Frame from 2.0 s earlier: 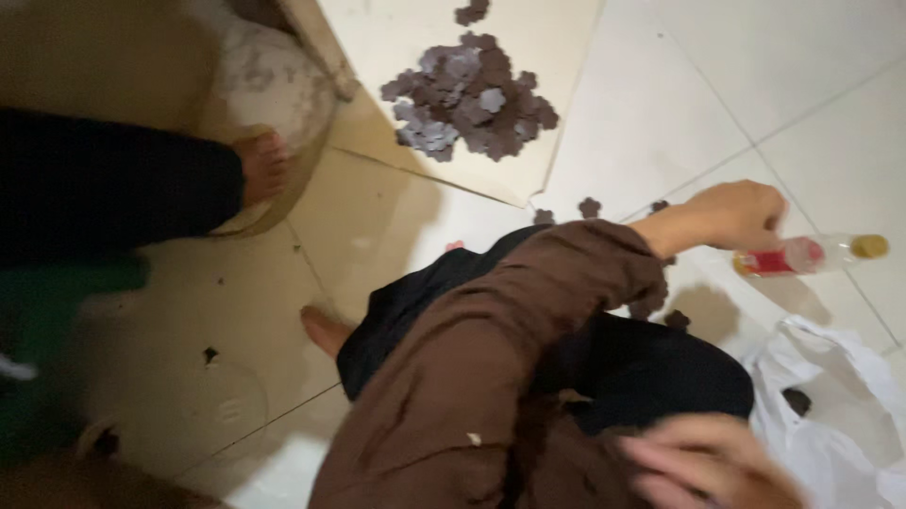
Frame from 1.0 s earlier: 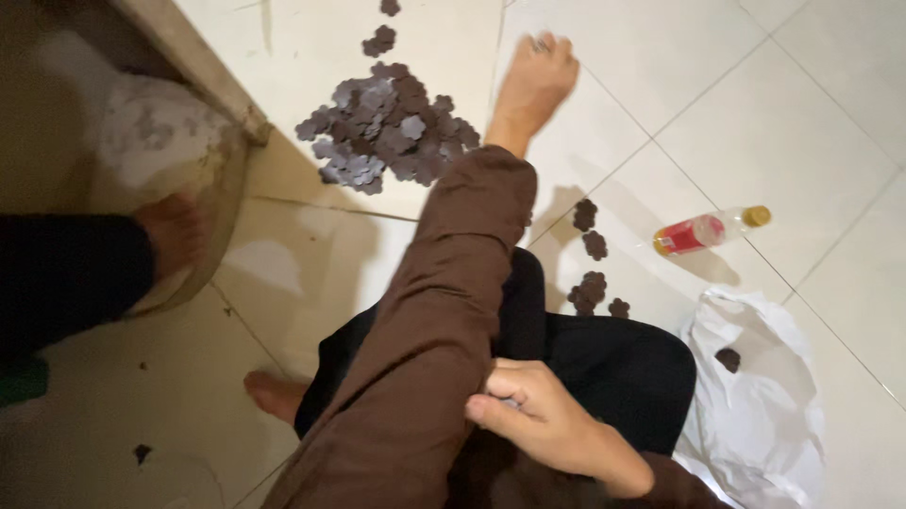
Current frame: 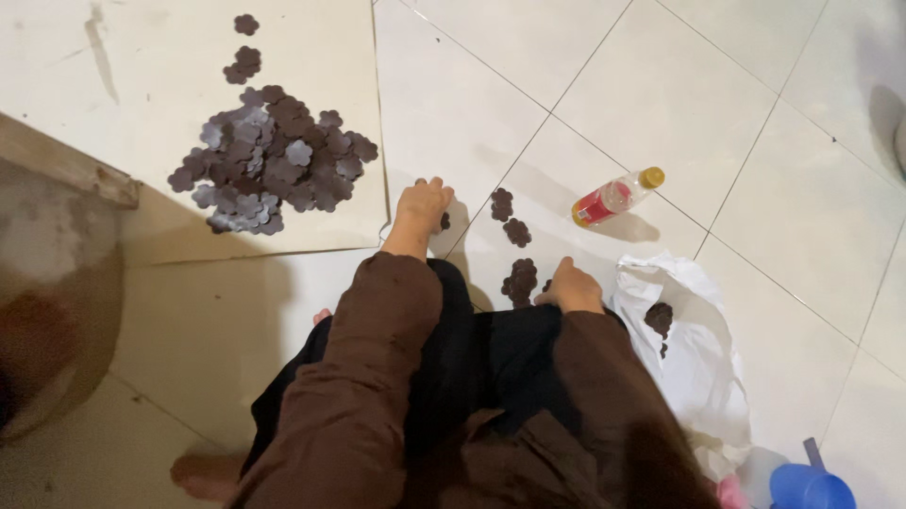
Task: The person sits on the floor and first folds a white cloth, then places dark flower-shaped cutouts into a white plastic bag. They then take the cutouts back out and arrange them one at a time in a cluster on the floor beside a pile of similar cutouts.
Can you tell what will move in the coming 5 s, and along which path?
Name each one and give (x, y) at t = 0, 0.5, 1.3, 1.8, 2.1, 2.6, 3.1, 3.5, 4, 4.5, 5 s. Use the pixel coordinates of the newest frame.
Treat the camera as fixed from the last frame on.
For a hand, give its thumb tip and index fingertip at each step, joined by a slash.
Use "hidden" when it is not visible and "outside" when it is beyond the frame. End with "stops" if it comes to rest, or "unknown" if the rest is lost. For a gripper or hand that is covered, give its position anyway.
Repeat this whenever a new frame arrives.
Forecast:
white plastic bag: (687, 356) (687, 356) (687, 356) (687, 356) (687, 356) (687, 356) (687, 356) (716, 363) (703, 330) stops
handful of dark flower cutouts: (520, 281) (520, 275) (512, 273) (511, 275) (523, 268) (713, 335) (736, 360) (724, 362) (772, 387) (802, 475) (586, 251)
left hand: (435, 230)/(448, 194) (459, 243)/(462, 232) (476, 300)/(489, 262) (495, 284)/(493, 271) (490, 287)/(494, 277) (501, 280)/(505, 273) (504, 279)/(504, 275) (589, 228)/(594, 212) (669, 242)/(683, 234) (653, 263)/(646, 257) (588, 246)/(597, 226)
right hand: (531, 302)/(564, 269) (523, 273)/(547, 241) (509, 288)/(520, 265) (513, 287)/(513, 262) (516, 276)/(524, 252) (698, 341)/(714, 318) (718, 370)/(733, 363) (718, 373)/(725, 339) (772, 385)/(763, 360) (802, 480)/(799, 444) (578, 278)/(582, 272)

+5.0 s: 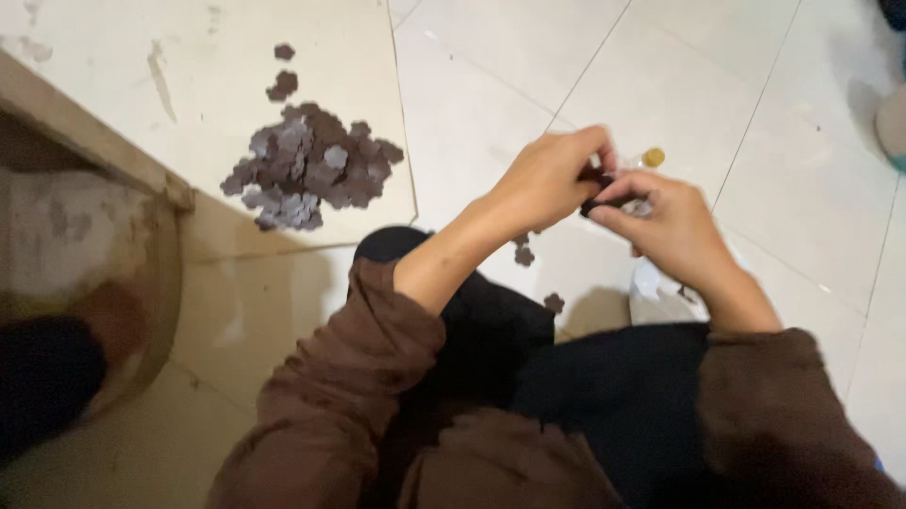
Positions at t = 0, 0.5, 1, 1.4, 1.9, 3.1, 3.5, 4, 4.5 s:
plastic bottle with red label and gold cap: (634, 175) (634, 175) (634, 175) (634, 175) (624, 170) (632, 201) (638, 171) (639, 179) (672, 179)
handful of dark flower cutouts: (597, 195) (480, 234) (480, 243) hidden hidden hidden hidden hidden hidden
left hand: (599, 190)/(606, 172) (483, 241)/(485, 228) (468, 239)/(453, 228) (516, 199)/(524, 183) (518, 201)/(528, 187) (527, 191)/(528, 174) (516, 184)/(521, 170) (518, 187)/(523, 173) (523, 195)/(529, 182)
right hand: (593, 218)/(596, 215) (535, 240)/(538, 233) (534, 228)/(536, 212) (622, 225)/(643, 210) (612, 184)/(630, 155) (643, 197)/(687, 199) (643, 186)/(702, 171) (647, 191)/(703, 182) (678, 195)/(659, 192)

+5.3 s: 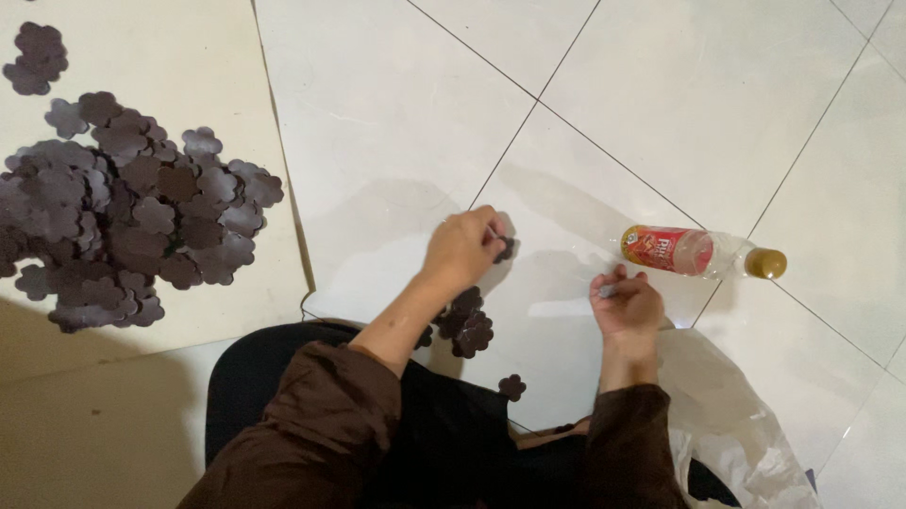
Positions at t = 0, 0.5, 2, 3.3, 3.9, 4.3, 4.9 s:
small wad of white cloth: (609, 290) (576, 261) (524, 265) (519, 246) (500, 249) (497, 248) (525, 246)
dark flower-shaped cutout: hidden (467, 220) (440, 247) stops
left hand: (499, 245)/(496, 236) (453, 246)/(464, 228) (487, 310)/(497, 268) (486, 316)/(500, 267) (485, 319)/(500, 267) (487, 327)/(499, 269) (488, 328)/(499, 267)
right hand: (621, 283)/(638, 267) (565, 259)/(568, 246) (522, 262)/(525, 261) (519, 250)/(520, 246) (509, 251)/(510, 248) (503, 253)/(502, 248) (520, 249)/(521, 244)

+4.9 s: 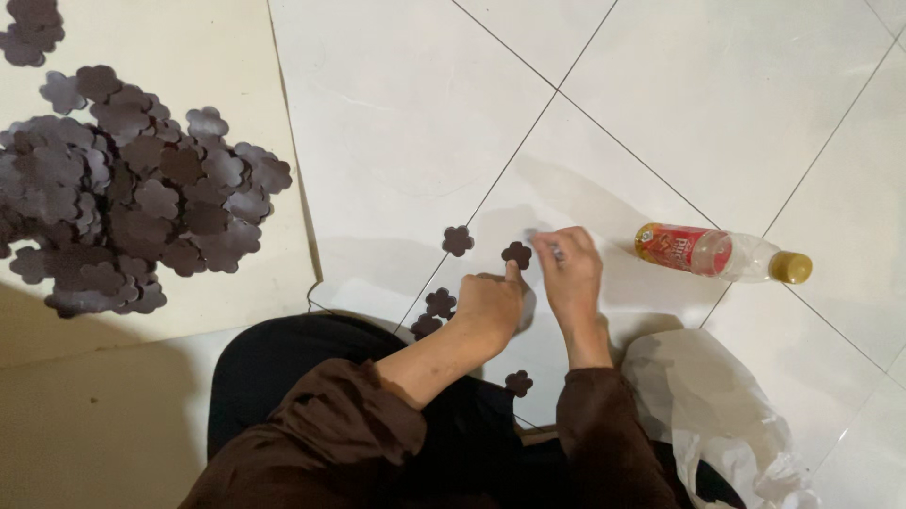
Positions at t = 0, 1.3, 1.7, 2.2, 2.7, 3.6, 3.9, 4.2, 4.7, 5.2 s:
small wad of white cloth: (538, 240) (574, 260) (539, 269) (546, 270) (534, 266) (527, 278) (528, 279) (577, 262) (578, 256) (578, 255)
left hand: (495, 322)/(508, 261) (515, 246)/(529, 244) (512, 250)/(519, 242) (510, 250)/(510, 238) (509, 249)/(507, 241) (508, 247)/(502, 238) (507, 243)/(507, 234) (504, 244)/(511, 230) (501, 238)/(510, 232) (492, 240)/(504, 232)
right hand: (532, 243)/(534, 238) (569, 256)/(576, 260) (527, 267)/(532, 269) (532, 265)/(538, 267) (522, 261)/(529, 259) (515, 276)/(518, 275) (515, 277)/(519, 276) (566, 259)/(573, 264) stops

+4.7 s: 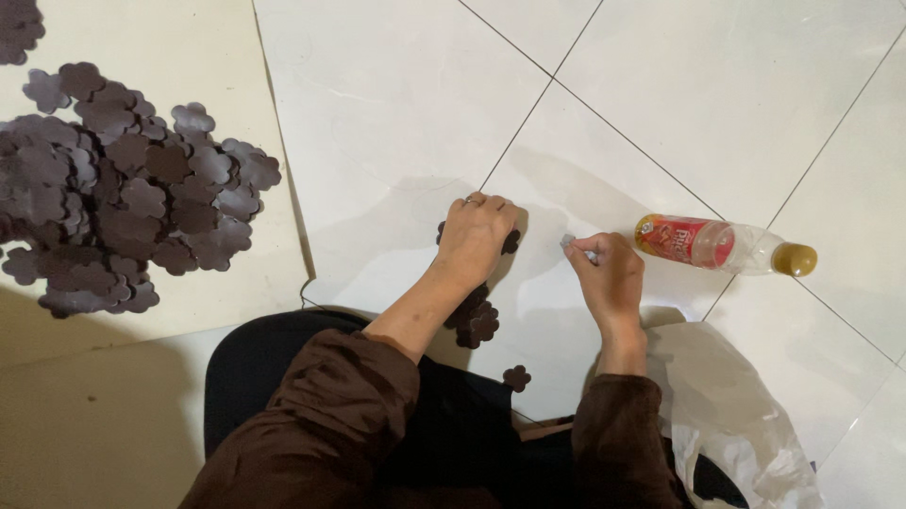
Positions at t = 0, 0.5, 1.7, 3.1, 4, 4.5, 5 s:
small wad of white cloth: (576, 247) (576, 246) (538, 253) (539, 244) (538, 247) (544, 230) (536, 237)
left hand: (497, 230)/(506, 224) (488, 233)/(500, 224) (500, 235)/(507, 237) (502, 241)/(511, 229) (502, 243)/(502, 199) stops
right hand: (567, 244)/(575, 251) (566, 244)/(574, 249) (525, 248)/(532, 250) (531, 241)/(535, 242) (526, 239)/(528, 237) (529, 231)/(534, 223) (517, 236)/(517, 232)

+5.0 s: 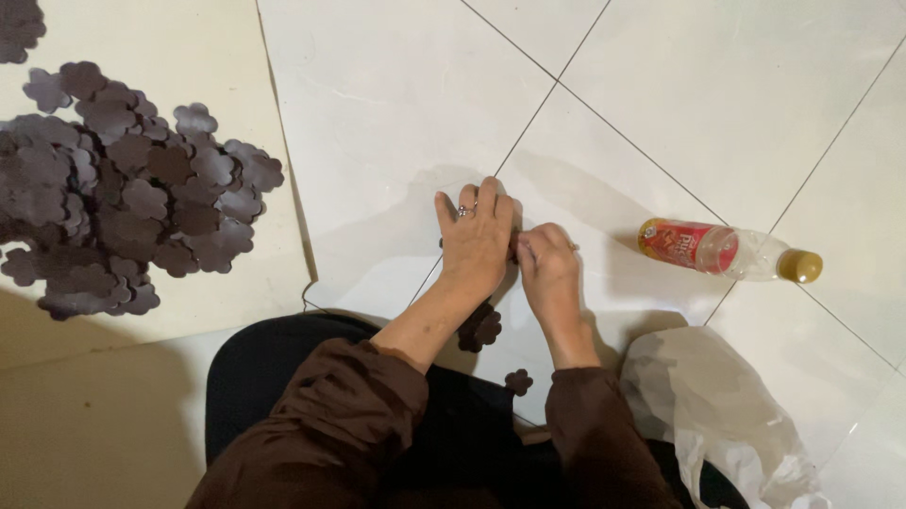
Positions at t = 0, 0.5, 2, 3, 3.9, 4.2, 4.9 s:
small wad of white cloth: (540, 242) (532, 249) (548, 256) (537, 274) (578, 263) (582, 262) (537, 269)
left hand: (502, 241)/(500, 206) (500, 239)/(499, 210) (515, 240)/(527, 234) (512, 240)/(518, 241) (511, 242)/(519, 245) (516, 239)/(523, 245) (508, 244)/(505, 247)
right hand: (521, 240)/(521, 236) (519, 242)/(519, 238) (531, 249)/(537, 248) (524, 268)/(528, 270) (557, 259)/(564, 261) (565, 255)/(572, 259) (521, 260)/(526, 262)

